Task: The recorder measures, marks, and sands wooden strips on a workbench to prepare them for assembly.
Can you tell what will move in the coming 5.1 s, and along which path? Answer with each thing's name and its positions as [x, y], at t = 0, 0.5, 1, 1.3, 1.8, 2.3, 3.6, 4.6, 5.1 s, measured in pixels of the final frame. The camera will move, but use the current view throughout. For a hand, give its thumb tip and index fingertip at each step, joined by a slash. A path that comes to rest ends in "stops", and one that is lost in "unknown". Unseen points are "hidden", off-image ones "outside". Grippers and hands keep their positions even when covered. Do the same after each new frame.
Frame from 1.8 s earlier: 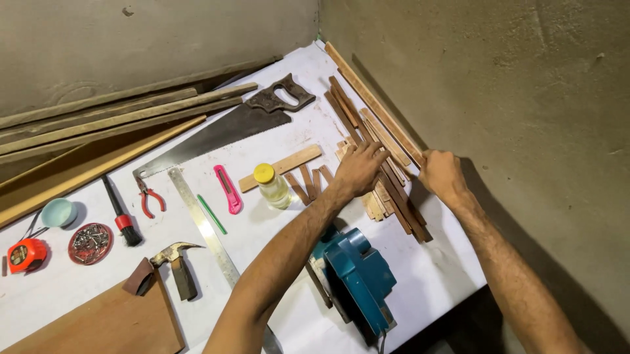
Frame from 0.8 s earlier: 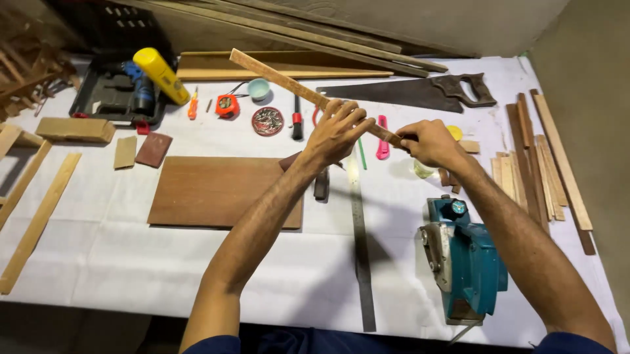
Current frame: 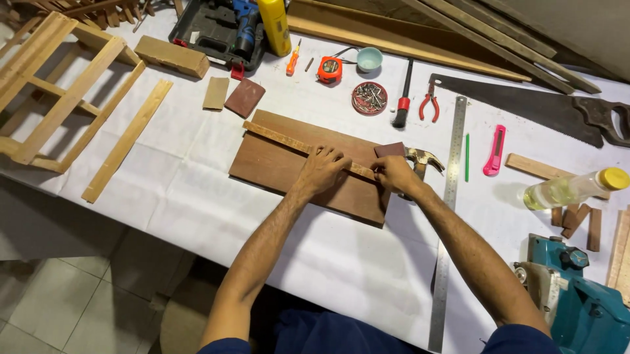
long light wooden strip: [309, 150] [305, 151] [303, 148] [301, 148] [298, 144] [299, 145] [301, 147] [306, 151] [307, 152]
curled dark red sandpaper piece: [390, 150] [381, 157] [360, 170] [356, 173] [341, 163] [356, 170] [350, 164] [344, 169] [316, 164]
left hand: [344, 170]/[346, 163] [339, 165]/[339, 161] [338, 166]/[339, 159] [337, 165]/[338, 159] [332, 163]/[335, 156] [334, 164]/[338, 156] [334, 165]/[337, 156] [304, 148]/[304, 139] [280, 148]/[271, 141]
right hand: [377, 175]/[372, 169] [388, 167]/[382, 146] [366, 170]/[366, 165] [367, 180]/[361, 169] [351, 172]/[339, 156] [367, 178]/[355, 161] [360, 174]/[352, 154] [357, 173]/[343, 160] [326, 168]/[314, 156]

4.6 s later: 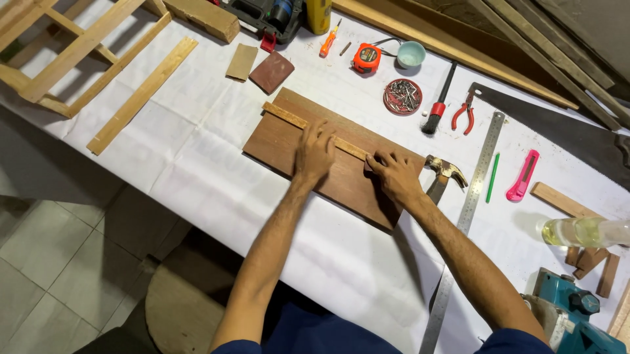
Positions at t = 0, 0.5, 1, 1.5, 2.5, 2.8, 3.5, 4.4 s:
long light wooden strip: [333, 141] [333, 142] [333, 142] [334, 143] [326, 138] [331, 142] [331, 158] [323, 158]
curled dark red sandpaper piece: [369, 166] [341, 156] [294, 131] [290, 129] hidden hidden hidden [270, 113]
left hand: [331, 137]/[333, 128] [306, 134]/[298, 125] [287, 123]/[291, 118] [276, 118]/[263, 101] [259, 109]/[259, 107] [265, 111]/[264, 113] [265, 118]/[266, 113] [268, 132]/[260, 98]
right hand: [382, 173]/[369, 157] [350, 162]/[340, 147] [301, 136]/[295, 128] [301, 132]/[292, 126] [280, 122]/[270, 109] [286, 125]/[274, 108] [285, 131]/[278, 111] [266, 113]/[276, 109]

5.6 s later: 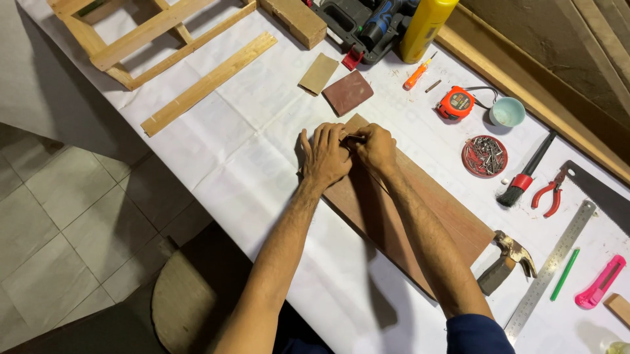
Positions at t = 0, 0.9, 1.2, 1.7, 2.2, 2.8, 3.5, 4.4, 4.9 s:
long light wooden strip: [394, 205] [399, 200] [398, 198] [398, 194] [397, 194] [400, 191] [409, 199] [406, 197] [404, 196]
curled dark red sandpaper piece: [351, 141] [364, 152] [357, 143] [377, 164] [373, 156] [373, 152] [413, 200] [445, 234] [456, 244]
left hand: [349, 160]/[342, 128] [342, 149]/[348, 142] [347, 148]/[345, 135] [360, 153]/[346, 131] [358, 154]/[347, 132] [360, 158]/[346, 128] [377, 171]/[374, 157] [418, 212]/[399, 188] [424, 219]/[402, 189]
right hand: [357, 143]/[358, 133] [360, 154]/[364, 151] [353, 145]/[359, 142] [376, 169]/[376, 162] [371, 160]/[371, 154] [370, 155]/[371, 151] [410, 206]/[411, 199] [446, 241]/[444, 233] [448, 245]/[450, 244]

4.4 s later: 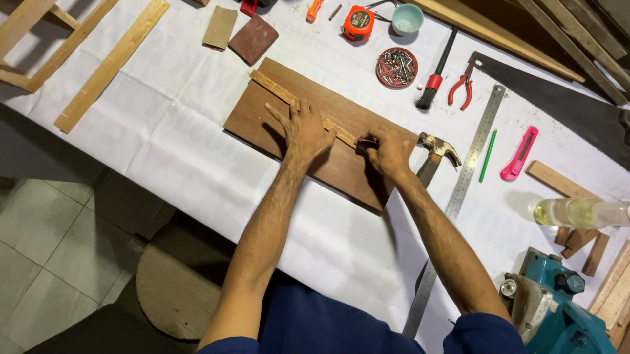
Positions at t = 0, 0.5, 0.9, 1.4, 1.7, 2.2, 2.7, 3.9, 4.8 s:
long light wooden strip: [320, 120] [319, 120] [318, 116] [318, 122] [319, 121] [317, 119] [318, 117] [321, 119] [306, 107]
curled dark red sandpaper piece: [366, 144] [376, 149] [350, 136] [392, 163] [387, 159] [388, 159] [383, 151] [356, 139] [322, 113]
left hand: [334, 130]/[311, 114] [341, 135]/[316, 114] [337, 132]/[317, 111] [351, 142]/[319, 111] [350, 143]/[332, 123] [354, 146]/[333, 124] [360, 147]/[335, 122] [328, 131]/[333, 128] [286, 100]/[273, 85]
right hand: [368, 150]/[365, 143] [370, 153]/[371, 151] [347, 140]/[351, 137] [389, 169]/[392, 167] [378, 160]/[384, 161] [386, 163]/[387, 158] [380, 150]/[381, 151] [360, 141]/[355, 137] [321, 114]/[321, 115]

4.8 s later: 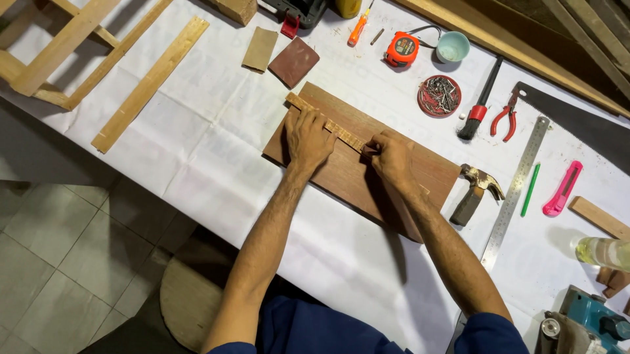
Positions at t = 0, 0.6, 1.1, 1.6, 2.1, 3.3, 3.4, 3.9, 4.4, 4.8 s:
long light wooden strip: [356, 144] [357, 142] [354, 143] [347, 139] [342, 138] [353, 137] [356, 136] [366, 141] [378, 148] [381, 147]
curled dark red sandpaper piece: [370, 149] [338, 125] [324, 117] [288, 92] [290, 92] [304, 104] [307, 104] [347, 129] [369, 140] [404, 158]
left hand: [336, 135]/[324, 120] [315, 123]/[319, 119] [308, 117]/[285, 92] [296, 119]/[271, 82] [295, 117]/[270, 83] [302, 121]/[285, 97] [303, 121]/[288, 98] [311, 117]/[293, 99] [360, 153]/[357, 131] [393, 156]/[363, 132]
right hand: [369, 150]/[369, 151] [337, 124]/[340, 123] [316, 120]/[323, 117] [286, 95]/[289, 90] [289, 93]/[293, 89] [301, 108]/[304, 103] [307, 110]/[306, 100] [352, 139]/[347, 125] [370, 150]/[367, 137] [412, 168]/[404, 156]

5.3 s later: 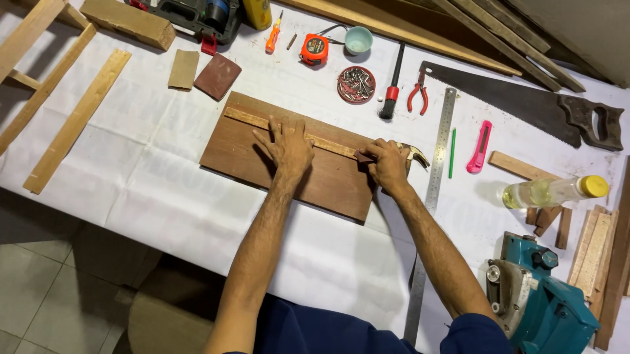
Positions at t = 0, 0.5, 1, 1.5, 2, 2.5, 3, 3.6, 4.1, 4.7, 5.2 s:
long light wooden strip: [301, 138] [302, 151] [305, 153] [306, 156] [299, 156] [302, 161] [297, 160] [298, 156] [296, 156] [283, 152] [285, 153]
curled dark red sandpaper piece: [365, 156] [383, 157] [358, 156] [326, 158] [293, 157] [273, 154] [309, 163] [371, 176] [322, 165] [280, 156] [215, 136]
left hand: [314, 142]/[298, 121] [311, 155]/[305, 139] [319, 158]/[319, 153] [307, 162]/[304, 146] [251, 151]/[233, 147] [258, 146]/[249, 142] [302, 160]/[268, 144] [312, 160]/[307, 151] [306, 162]/[304, 158] [224, 146]/[200, 126] [200, 145]/[199, 130]
right hand: [373, 162]/[363, 155] [383, 157]/[383, 159] [355, 154]/[355, 152] [322, 160]/[323, 154] [291, 156]/[291, 153] [270, 158]/[271, 145] [311, 170]/[306, 158] [373, 185]/[367, 174] [327, 172]/[318, 164] [284, 158]/[277, 154] [224, 140]/[214, 134]

